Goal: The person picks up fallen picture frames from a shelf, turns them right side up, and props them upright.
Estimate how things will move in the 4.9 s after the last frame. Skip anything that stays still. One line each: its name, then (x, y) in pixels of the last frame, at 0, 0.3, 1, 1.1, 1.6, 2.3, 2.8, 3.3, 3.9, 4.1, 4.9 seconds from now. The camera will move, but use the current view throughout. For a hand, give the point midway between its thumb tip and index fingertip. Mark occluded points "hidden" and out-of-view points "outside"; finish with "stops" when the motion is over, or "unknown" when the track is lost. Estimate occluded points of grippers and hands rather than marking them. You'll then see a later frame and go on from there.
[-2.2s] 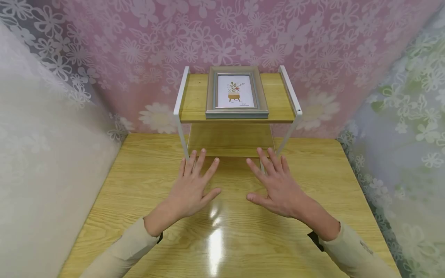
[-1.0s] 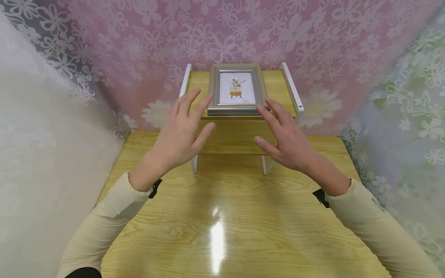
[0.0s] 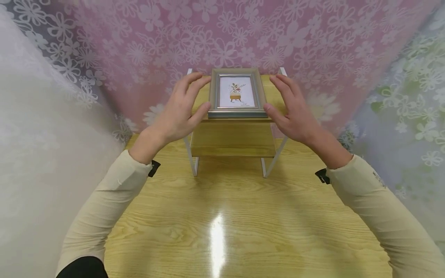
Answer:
silver picture frame with plant print: (236, 93) (236, 93) (236, 93) (236, 93) (236, 93) (237, 92) (237, 92) (238, 91) (235, 80) (235, 76) (235, 72)
left hand: (214, 91) (217, 87) (218, 80) (219, 82) (220, 85) (219, 88) (218, 89) (218, 87) (215, 81) stops
right hand: (272, 91) (268, 84) (264, 78) (263, 80) (262, 84) (263, 85) (263, 89) (264, 86) (273, 76) (275, 75) (271, 81)

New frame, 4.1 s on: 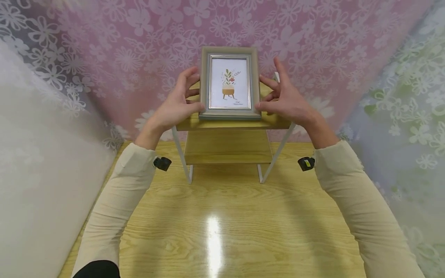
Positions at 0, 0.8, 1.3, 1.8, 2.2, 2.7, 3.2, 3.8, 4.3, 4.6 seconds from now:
silver picture frame with plant print: (229, 83) (229, 78) (230, 78) (229, 76) (230, 75) (231, 75) (231, 75) (233, 75) (233, 73) (234, 72)
right hand: (270, 81) (266, 86) (261, 90) (262, 89) (263, 87) (264, 86) (263, 86) (261, 86) (264, 83) (264, 83)

